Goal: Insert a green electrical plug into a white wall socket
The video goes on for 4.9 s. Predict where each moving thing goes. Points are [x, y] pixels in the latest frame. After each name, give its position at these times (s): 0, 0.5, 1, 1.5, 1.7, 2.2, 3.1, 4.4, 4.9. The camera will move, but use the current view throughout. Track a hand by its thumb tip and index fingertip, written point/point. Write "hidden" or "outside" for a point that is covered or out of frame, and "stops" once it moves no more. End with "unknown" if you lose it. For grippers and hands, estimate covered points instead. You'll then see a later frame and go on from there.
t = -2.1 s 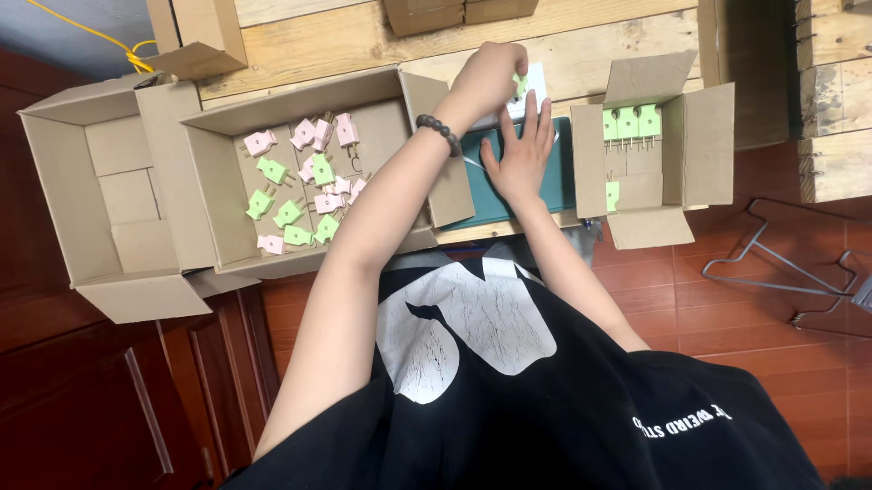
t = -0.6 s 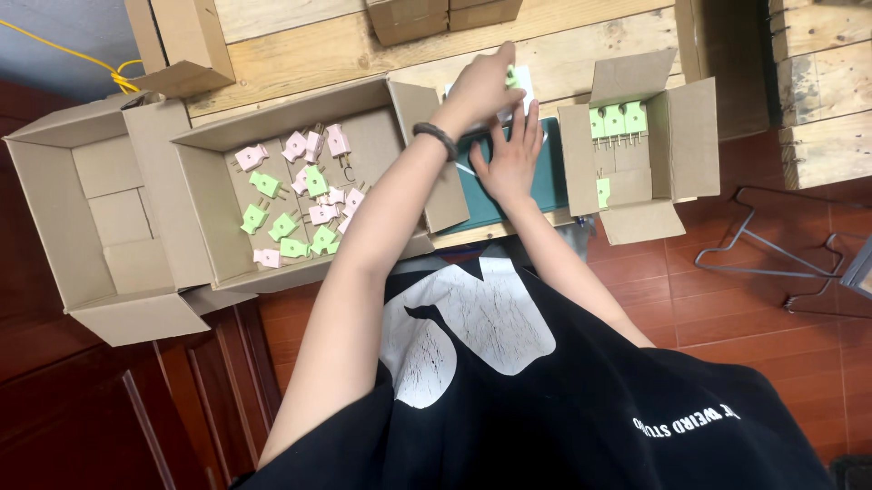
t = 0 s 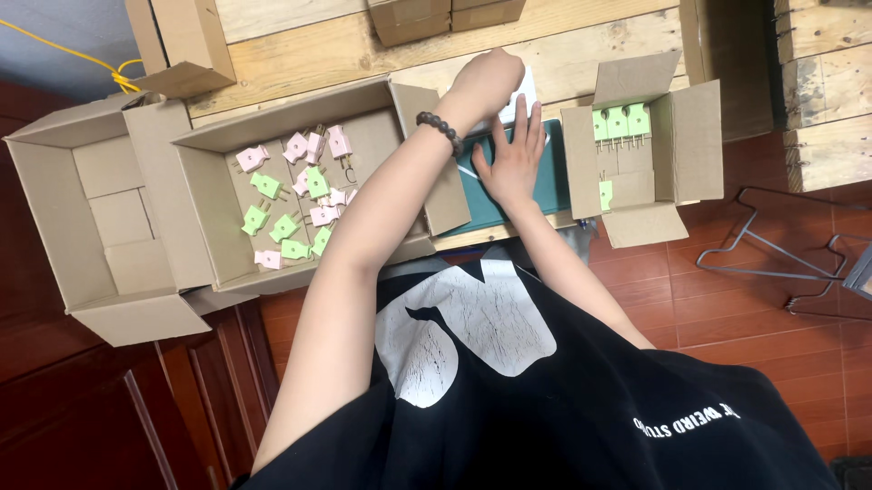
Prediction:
left hand: [491, 90]/[501, 95] [508, 90]/[515, 93] [530, 96]/[537, 91] [504, 89]/[509, 90] [505, 88]/[509, 76] [462, 89]/[482, 91] [478, 97]/[480, 87] [420, 198]/[425, 193] [419, 197]/[424, 195]
right hand: [480, 144]/[490, 111] [476, 141]/[492, 119] [477, 146]/[505, 110] [474, 141]/[494, 113] [478, 140]/[491, 109] [478, 138]/[494, 98] [481, 140]/[494, 101] [625, 178]/[628, 173] [636, 178]/[614, 161]

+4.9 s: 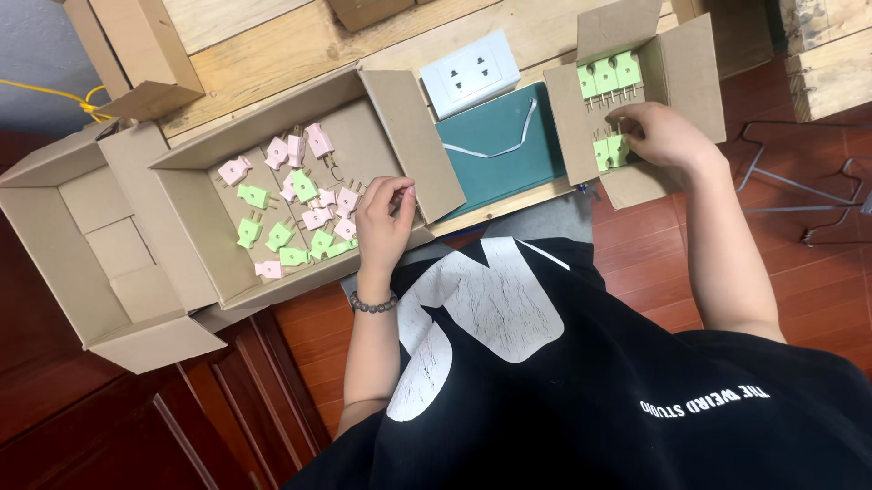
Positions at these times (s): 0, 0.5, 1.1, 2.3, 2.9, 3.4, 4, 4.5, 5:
green electrical plug: [617, 150] hidden hidden [592, 183] stops
green electrical plug: [302, 186] [302, 186] [309, 171] [461, 248] [467, 254] [464, 244] [468, 242] [473, 237] [469, 256]
left hand: [407, 190]/[412, 187] [306, 190]/[300, 174] [317, 185]/[294, 184] [452, 251]/[442, 224] [457, 286]/[433, 247] [451, 254]/[439, 234] [456, 267]/[447, 240] [463, 261]/[449, 227] [474, 266]/[463, 239]
right hand: [633, 135]/[608, 121] [609, 141]/[618, 103] [561, 172]/[553, 157] [468, 264]/[477, 237] [479, 262]/[484, 234] [481, 258]/[483, 219] [485, 237]/[478, 199] [491, 242]/[490, 204] [465, 254]/[458, 197]

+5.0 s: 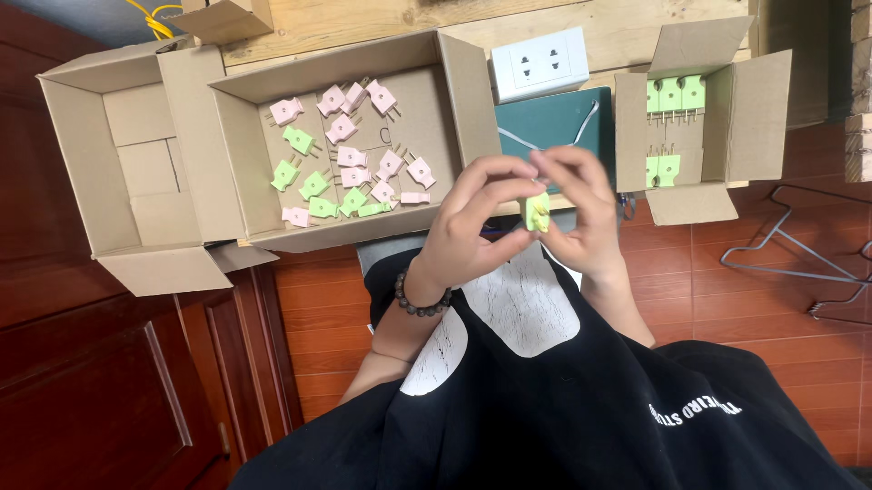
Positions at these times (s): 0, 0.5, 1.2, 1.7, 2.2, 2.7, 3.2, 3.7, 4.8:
left hand: [542, 222]/[543, 187] [534, 213]/[543, 169] [519, 230]/[516, 183] [511, 207]/[518, 159] [512, 231]/[498, 164] [537, 243]/[535, 190] [542, 233]/[538, 192] [529, 225]/[521, 179] [531, 212]/[534, 178]
right hand: [528, 214]/[534, 156] [519, 217]/[544, 177] [561, 222]/[560, 191] [529, 232]/[550, 194] [545, 235]/[557, 195] [531, 235]/[543, 190] [523, 231]/[532, 184] [547, 224]/[552, 185] [529, 229]/[542, 194]

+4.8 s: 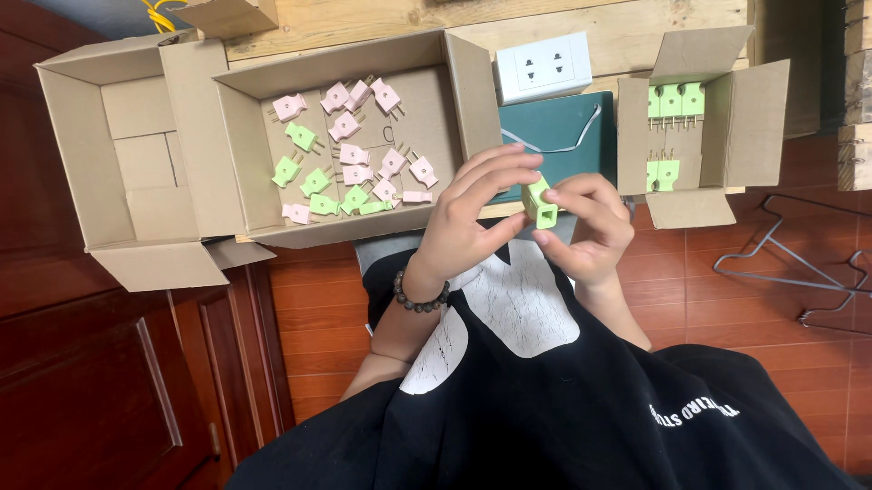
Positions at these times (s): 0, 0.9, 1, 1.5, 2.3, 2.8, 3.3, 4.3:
green electrical plug: [540, 201] [549, 201] [550, 199] [531, 195] [530, 197] [529, 186] [526, 59] hidden
left hand: [537, 211]/[542, 176] [525, 214]/[531, 185] [529, 219]/[533, 186] [537, 217]/[532, 178] [526, 212]/[522, 178] [531, 206]/[522, 167] [501, 62]/[509, 55] [517, 70]/[523, 66]
right hand: [534, 228]/[547, 194] [565, 202]/[560, 174] [567, 199]/[556, 170] [550, 198]/[536, 158] [562, 206]/[552, 169] [565, 187]/[544, 165] [534, 105]/[546, 71] [521, 116]/[543, 71]

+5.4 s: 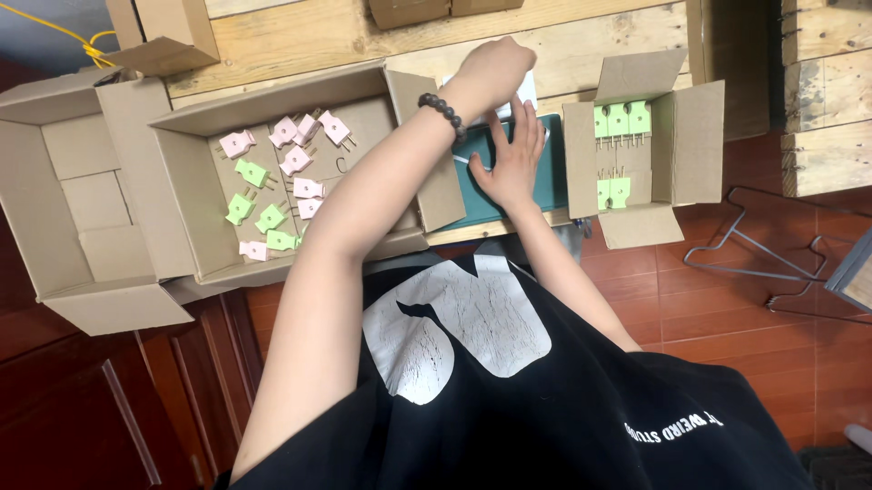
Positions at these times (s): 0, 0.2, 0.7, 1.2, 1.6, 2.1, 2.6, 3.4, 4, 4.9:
green electrical plug: hidden hidden hidden [511, 82] [507, 84] [480, 159] [572, 174] [641, 186] [637, 187] [626, 202]
left hand: [493, 76]/[506, 78] [508, 77]/[521, 85] [500, 91]/[506, 83] [508, 93]/[503, 62] [511, 97]/[506, 74] [493, 175]/[487, 140] [471, 194]/[473, 164] [452, 186]/[459, 178] [449, 186]/[457, 180] [264, 193]/[259, 178]
right hand: [475, 152]/[487, 111] [475, 152]/[490, 122] [476, 154]/[490, 118] [475, 151]/[488, 117] [471, 153]/[488, 115] [500, 172]/[498, 146] [569, 185]/[585, 165] [646, 178]/[631, 171] [646, 177]/[630, 158] [483, 194]/[486, 192]

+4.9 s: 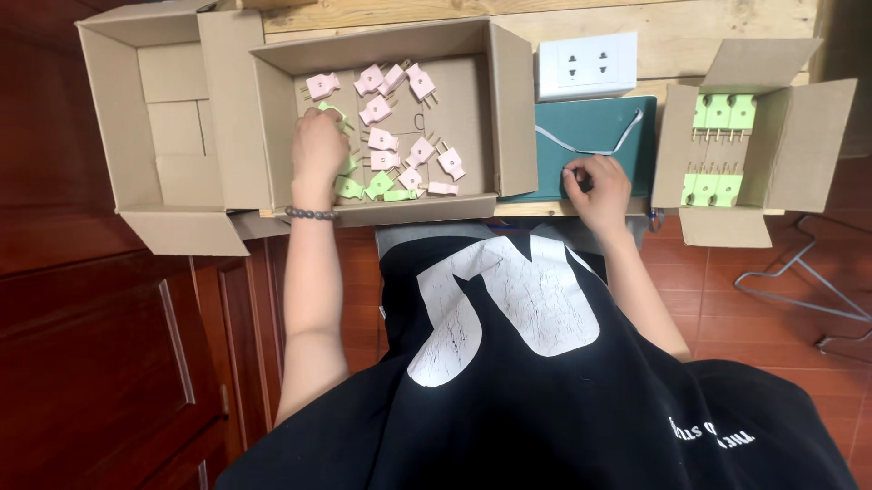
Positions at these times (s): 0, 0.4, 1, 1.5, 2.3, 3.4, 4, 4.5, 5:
green electrical plug: [331, 113] [332, 117] [427, 125] [580, 217] [580, 236] [571, 225] [562, 212] [570, 217] [575, 207]
left hand: [343, 138]/[340, 123] [323, 132]/[335, 107] [435, 143]/[429, 104] [551, 233]/[560, 192] [556, 247]/[563, 209] [550, 242]/[558, 196] [542, 210]/[559, 186] [568, 233]/[578, 199] [568, 223]/[584, 189]
right hand: [562, 171]/[566, 169] [565, 168]/[567, 170] [562, 168]/[561, 161] [580, 220]/[604, 177] [588, 241]/[598, 217] [583, 237]/[599, 206] [571, 229]/[593, 209] [558, 206]/[570, 179] [563, 198]/[578, 172]

